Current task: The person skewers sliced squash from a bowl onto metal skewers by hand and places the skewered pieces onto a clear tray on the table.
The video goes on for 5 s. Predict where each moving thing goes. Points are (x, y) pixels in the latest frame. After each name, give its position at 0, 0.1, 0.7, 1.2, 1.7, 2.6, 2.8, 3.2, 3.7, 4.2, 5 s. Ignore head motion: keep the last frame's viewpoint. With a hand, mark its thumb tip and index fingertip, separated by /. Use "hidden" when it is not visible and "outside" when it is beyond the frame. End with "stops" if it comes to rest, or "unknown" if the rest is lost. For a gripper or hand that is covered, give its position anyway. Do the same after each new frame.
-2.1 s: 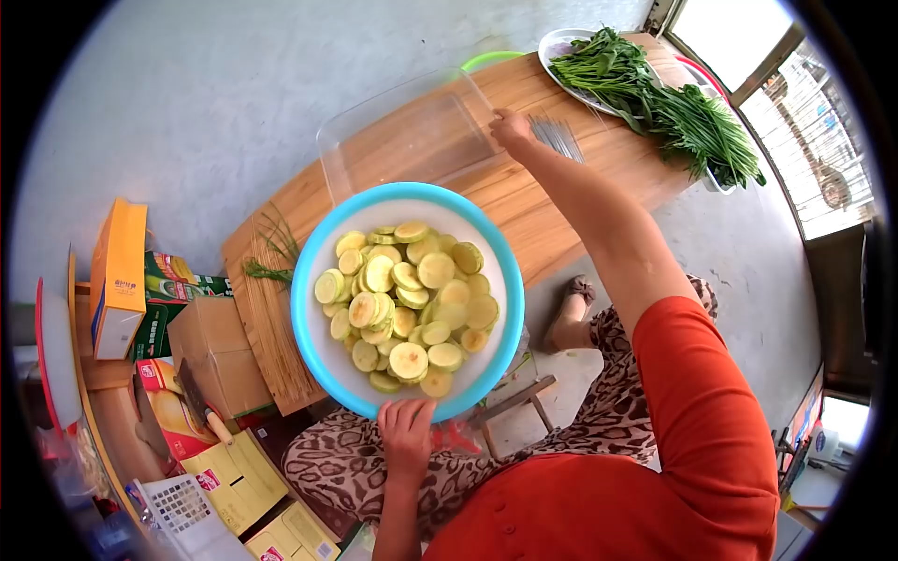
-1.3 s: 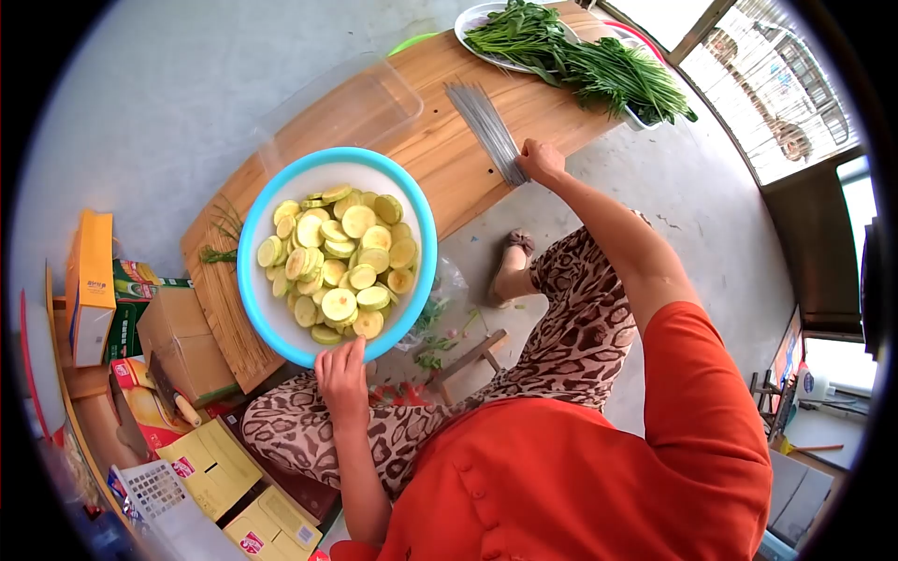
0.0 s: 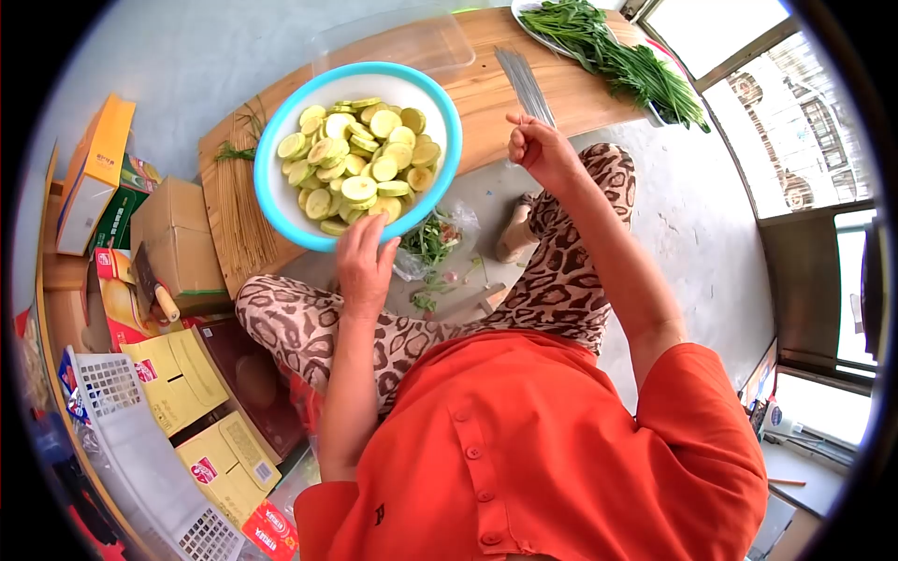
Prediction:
metal skewer: (521, 112) (506, 104) (438, 154) (494, 172) (466, 212) (388, 229) (387, 225) (390, 231) (381, 221) stops
pale round squash slice: hidden hidden hidden (374, 184) (331, 164) (307, 166) stops
left hand: (394, 241)/(384, 217) (393, 239)/(383, 217) (351, 230)/(343, 215) (400, 194)/(403, 178) (313, 153)/(337, 139) (281, 164)/(310, 142) (281, 164)/(312, 141) (282, 165)/(313, 140) (291, 165)/(320, 142) (286, 171)/(311, 147) (285, 169)/(312, 145)
right hand: (524, 126)/(513, 118) (511, 130)/(499, 125) (458, 175)/(440, 184) (517, 215)/(499, 224) (493, 240)/(471, 248) (426, 260)/(405, 260) (428, 259)/(406, 259) (429, 262)/(408, 262) (416, 248)/(399, 252) stops

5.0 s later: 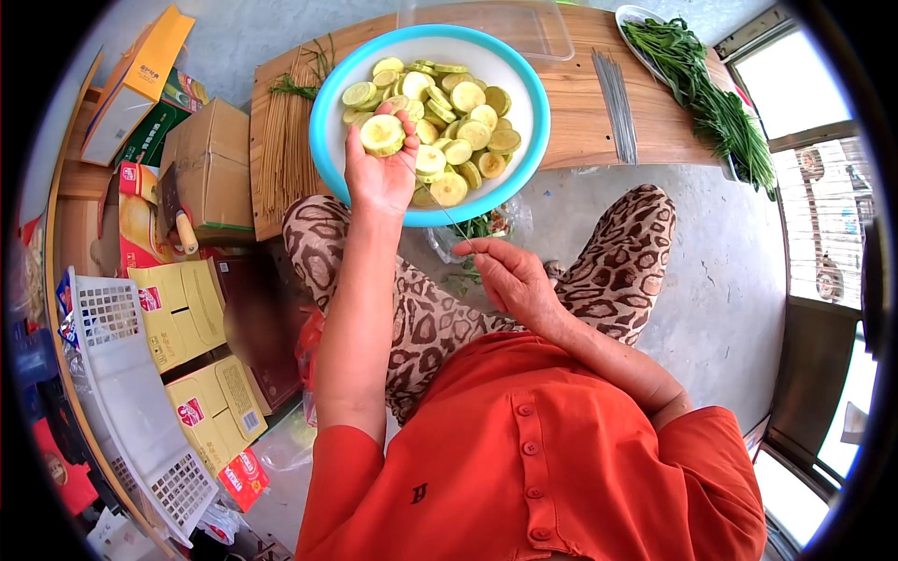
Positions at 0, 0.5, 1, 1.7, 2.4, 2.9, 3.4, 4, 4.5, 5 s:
metal skewer: (449, 217) (451, 215) (448, 213) (447, 200) (472, 175) (518, 195) (511, 199) (468, 219) (459, 222) (456, 219)
pale round squash slice: (382, 135) (386, 134) (382, 137) (404, 138) (441, 131) (503, 152) (491, 160) (444, 187) (435, 191) (434, 189)
yellowish round squash slice: hidden hidden hidden hidden hidden hidden (414, 122) (380, 128) stops
left hand: (352, 125)/(390, 105) (359, 123)/(400, 105) (356, 127)/(394, 108) (376, 126)/(417, 112) (404, 113)/(451, 107) (442, 171)/(420, 137) (429, 126)/(418, 108) (350, 124)/(391, 104) stops
right hand: (480, 259)/(460, 257) (479, 254)/(459, 252) (474, 253)/(456, 250) (466, 234)/(451, 231) (478, 194)/(459, 196) (531, 212)/(509, 210) (525, 223)/(504, 222) (493, 250)/(473, 252) (483, 252)/(464, 253) unknown

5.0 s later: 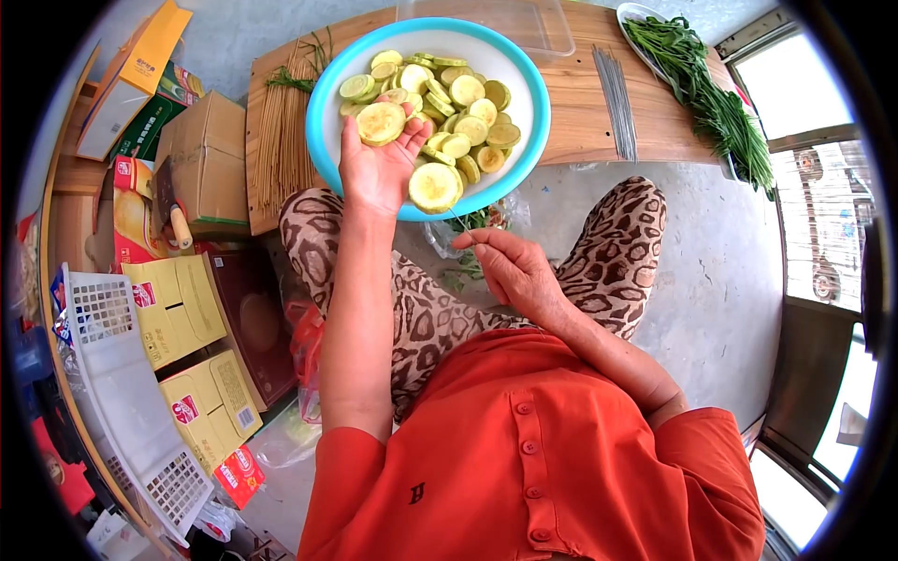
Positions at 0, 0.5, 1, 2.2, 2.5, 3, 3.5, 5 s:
metal skewer: (455, 215) (453, 212) (450, 208) (446, 201) (446, 200) (446, 197) (448, 196) (463, 202)
pale round squash slice: (432, 185) (430, 183) (423, 175) (424, 167) (422, 167) (424, 167) (428, 167) (445, 149)
yellowish round squash slice: (380, 123) (385, 125) (391, 125) (399, 128) (400, 127) (400, 127) (405, 127) (426, 112)
left hand: (348, 118)/(391, 99) (351, 116)/(394, 99) (359, 117)/(401, 101) (369, 122)/(410, 106) unknown

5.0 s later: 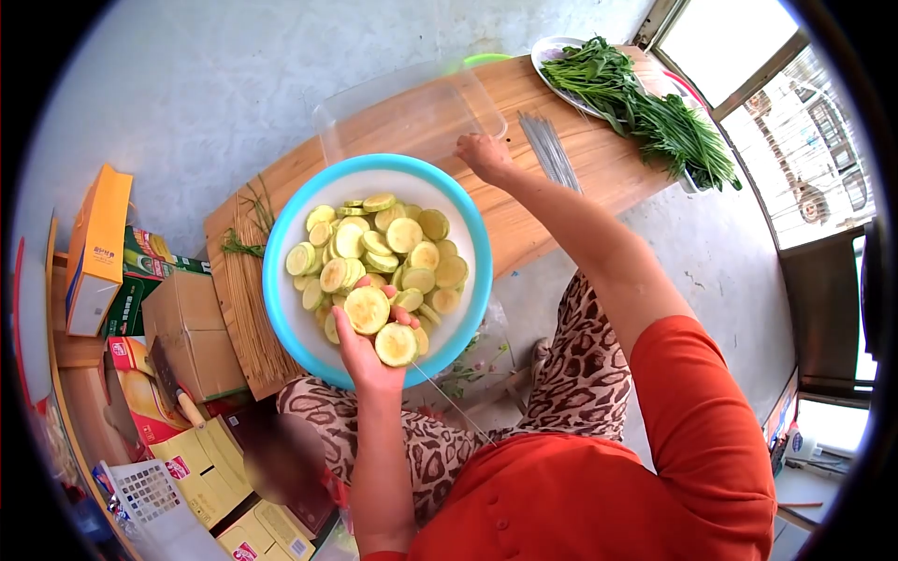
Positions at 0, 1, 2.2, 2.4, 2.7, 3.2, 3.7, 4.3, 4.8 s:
clear plastic tray: (410, 121) (453, 118) stops
metal skewer: (428, 380) (431, 374) (477, 260) (502, 177) (502, 125) hidden hidden hidden hidden
metal skewer: hidden hidden hidden hidden hidden hidden (576, 193) (546, 310) (470, 390)
pale round squash slice: (396, 344) (387, 330) (430, 205) (468, 138) (481, 104) (485, 97) stops
yellowish round squash slice: (366, 310) (355, 297) (398, 171) (445, 113) (470, 92) (475, 84) stops
left hand: (333, 308)/(368, 279) (321, 309)/(353, 277) (317, 317)/(351, 281) (319, 315)/(358, 279) (326, 311)/(366, 279) (340, 305)/(385, 283) (347, 308)/(386, 288) (342, 306)/(372, 286) (401, 317)/(414, 304)
right hand: (455, 153)/(465, 151) (491, 236)/(484, 234) (513, 299)/(501, 303) (524, 207)/(516, 210) (512, 144)/(510, 148) (573, 169)/(574, 167) (582, 202)/(583, 199) (554, 328)/(553, 330) (485, 407)/(484, 408)

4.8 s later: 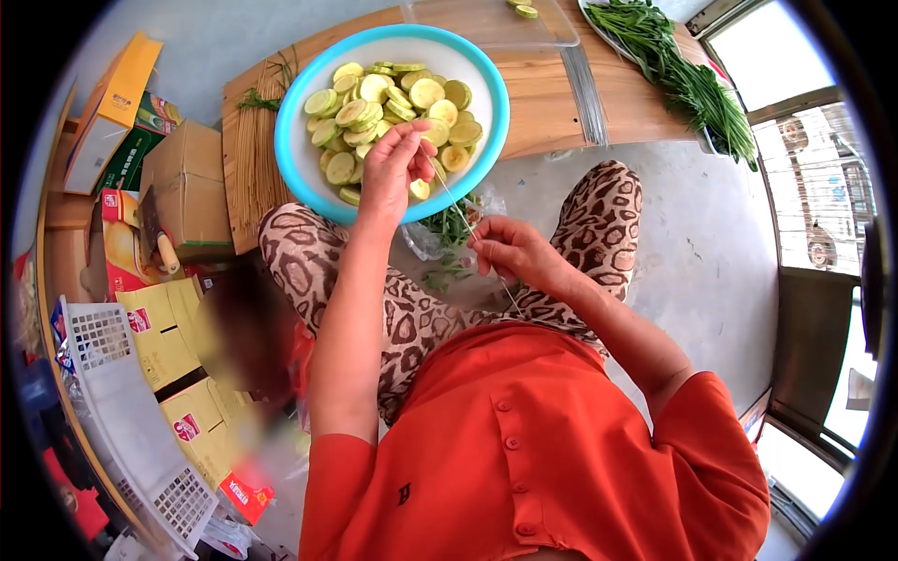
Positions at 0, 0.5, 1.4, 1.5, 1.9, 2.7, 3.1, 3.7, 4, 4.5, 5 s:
metal skewer: (467, 223) (496, 203) (436, 225) (435, 225) (431, 225) (430, 224) (419, 218) (414, 212) (416, 206) (452, 190) (479, 192)
large round squash slice: hidden (394, 178) (347, 145) (346, 145) (345, 146) (343, 147) (344, 146) (359, 148) (377, 150) (414, 135) (448, 143)
left hand: (413, 133)/(429, 128) (420, 183)/(404, 185) (315, 136)/(361, 120) (315, 136)/(361, 120) unknown
right hand: (480, 246)/(478, 249) (508, 228)/(503, 236) (467, 257)/(454, 259) (468, 257)/(453, 259) (467, 257)/(452, 260) (465, 256)/(452, 258) (455, 253)/(442, 253) (439, 240)/(422, 245) (431, 219)/(415, 224) (461, 204)/(445, 205) (492, 211)/(477, 211)

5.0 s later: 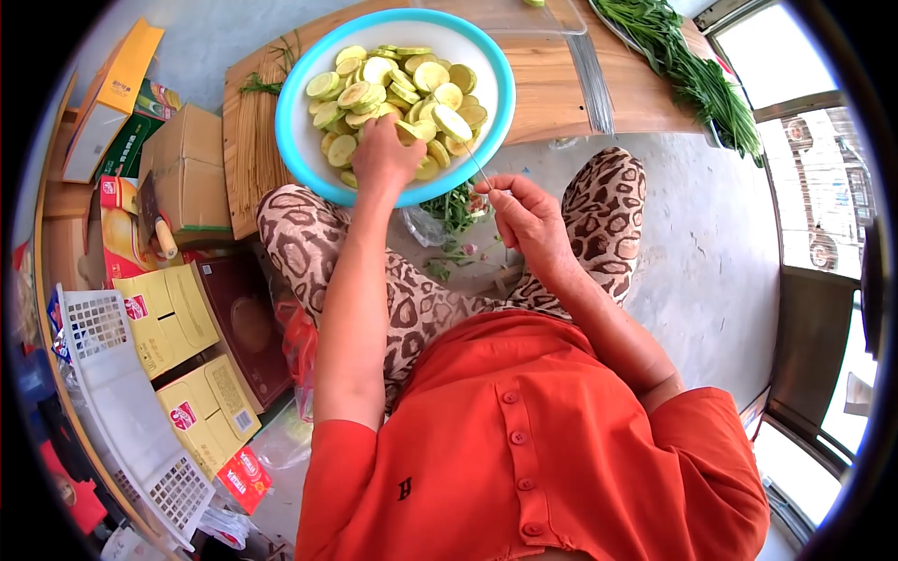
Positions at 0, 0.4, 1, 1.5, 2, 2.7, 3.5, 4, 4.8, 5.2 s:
metal skewer: (483, 174) (462, 187) (459, 188) (462, 182) (448, 195) (442, 193) (438, 190) (425, 193) (416, 179) (412, 180)
large round squash slice: (452, 123) (420, 138) (418, 141) (425, 136) (408, 149) (400, 152) (397, 144) (390, 150) (382, 140) (380, 142)
yellow-centered squash slice: (387, 135) (364, 100) (353, 101) (368, 105) (353, 97) (349, 98) (352, 98) (351, 107) stops
left hand: (415, 148)/(393, 124) (351, 104)/(365, 84) (364, 109)/(350, 89) (379, 111)/(359, 85) (324, 100)/(355, 80) (322, 100)/(348, 80) (317, 100)/(351, 75) (318, 108)/(357, 84) (324, 107)/(360, 83) (327, 109)/(362, 83)
right hand: (496, 193)/(480, 193) (482, 207)/(464, 209) (480, 217)/(465, 215) (485, 213)/(471, 211) (473, 225)/(459, 222) (470, 226)/(453, 223) (460, 217)/(446, 215) (451, 224)/(438, 220) (441, 207)/(426, 207) (430, 202)/(417, 204)

